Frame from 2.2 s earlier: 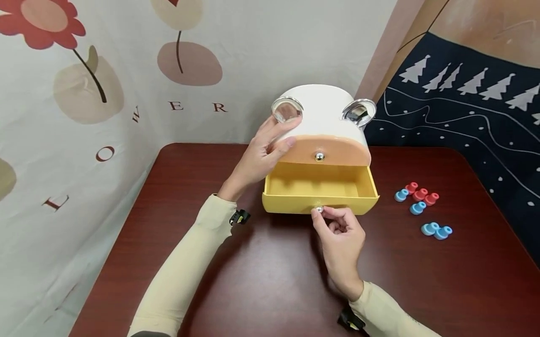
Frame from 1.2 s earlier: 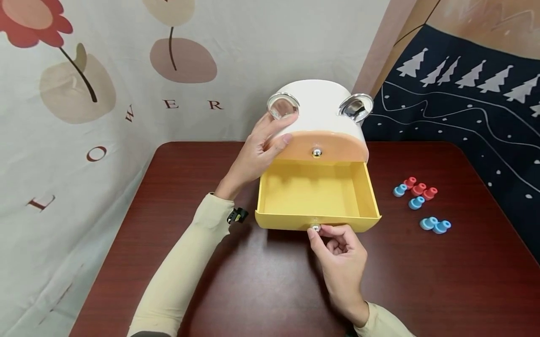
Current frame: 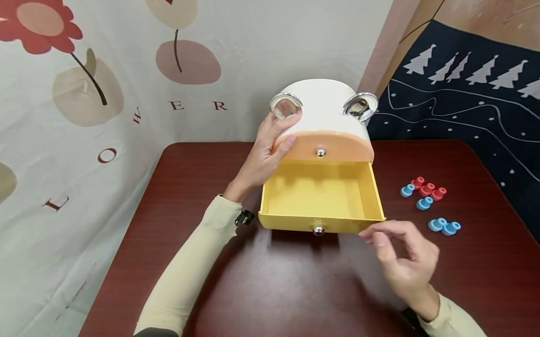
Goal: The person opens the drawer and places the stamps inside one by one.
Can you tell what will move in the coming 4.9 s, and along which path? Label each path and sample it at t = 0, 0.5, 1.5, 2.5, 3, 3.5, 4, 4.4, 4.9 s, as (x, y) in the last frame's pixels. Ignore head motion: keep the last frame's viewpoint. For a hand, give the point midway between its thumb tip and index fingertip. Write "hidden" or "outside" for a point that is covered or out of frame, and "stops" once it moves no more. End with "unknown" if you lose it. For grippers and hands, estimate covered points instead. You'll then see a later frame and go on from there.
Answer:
blue stamp: (408, 190) (408, 190) (406, 191) (399, 198) (403, 193) (395, 181) (360, 178) (332, 181) (306, 185)
right hand: (369, 230) (412, 182) (405, 185) (397, 197) (403, 192) (397, 180) (361, 178) (330, 181) (302, 183)

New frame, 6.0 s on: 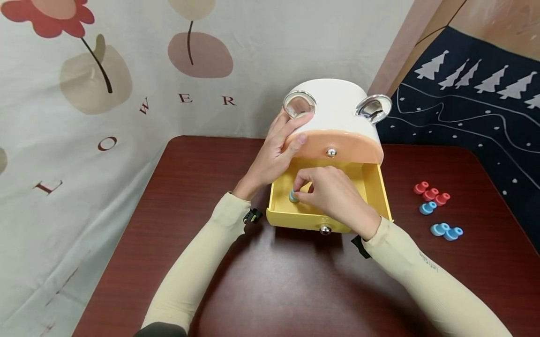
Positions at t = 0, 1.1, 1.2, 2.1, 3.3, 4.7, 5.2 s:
right hand: (288, 196) (320, 174) (329, 173) (389, 167) (408, 194) (430, 208) (423, 207)

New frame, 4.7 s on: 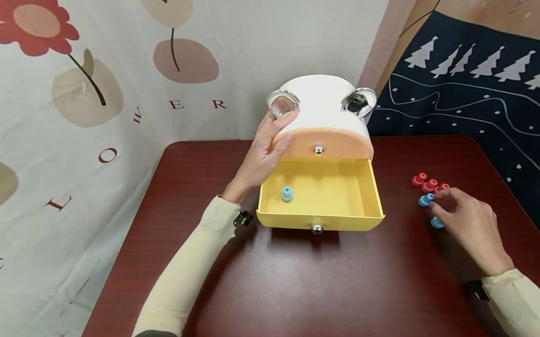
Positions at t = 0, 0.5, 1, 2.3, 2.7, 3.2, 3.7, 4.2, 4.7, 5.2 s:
blue stamp: (426, 199) (422, 200) (419, 202) (391, 176) (364, 177) (333, 179) (316, 181) (306, 185) stops
right hand: (427, 201) (420, 200) (416, 200) (391, 176) (363, 178) (330, 181) (311, 181) (300, 184) (299, 190) (300, 184)

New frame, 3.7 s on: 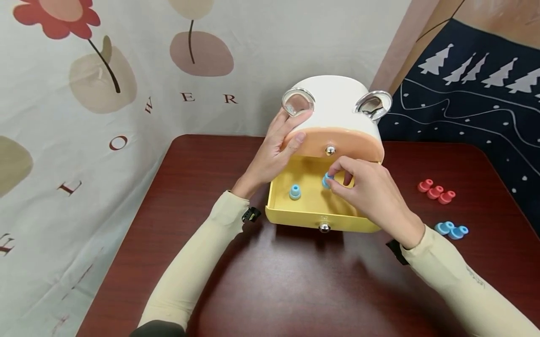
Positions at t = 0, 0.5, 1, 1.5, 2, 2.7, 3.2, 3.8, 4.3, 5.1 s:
blue stamp: (327, 181) (317, 184) stops
right hand: (322, 180) (311, 183) (309, 188) (310, 183) (316, 177) (357, 158) (387, 163) (420, 179) (436, 199) (440, 220)

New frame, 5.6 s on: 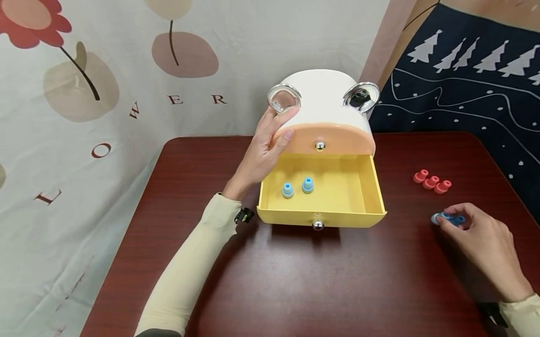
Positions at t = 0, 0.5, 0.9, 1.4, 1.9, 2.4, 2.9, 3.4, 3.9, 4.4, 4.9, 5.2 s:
blue stamp: (439, 218) (434, 223) (433, 220) (435, 214) (432, 206) (414, 190) (366, 183) (329, 189) (311, 195) (304, 202) stops
right hand: (437, 218) (433, 222) (433, 221) (438, 215) (428, 204) (411, 189) (363, 182) (327, 187) (306, 195) (299, 203) (300, 203) (305, 198)

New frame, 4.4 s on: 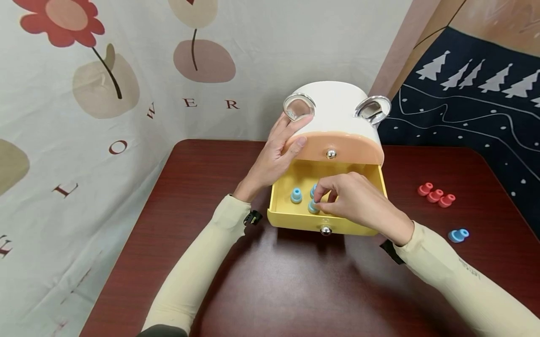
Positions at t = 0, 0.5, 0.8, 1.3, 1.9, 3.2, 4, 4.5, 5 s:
right hand: (309, 206) (310, 206) (316, 202) (336, 187) (394, 179) (445, 217) (453, 229) (451, 235) (456, 241)

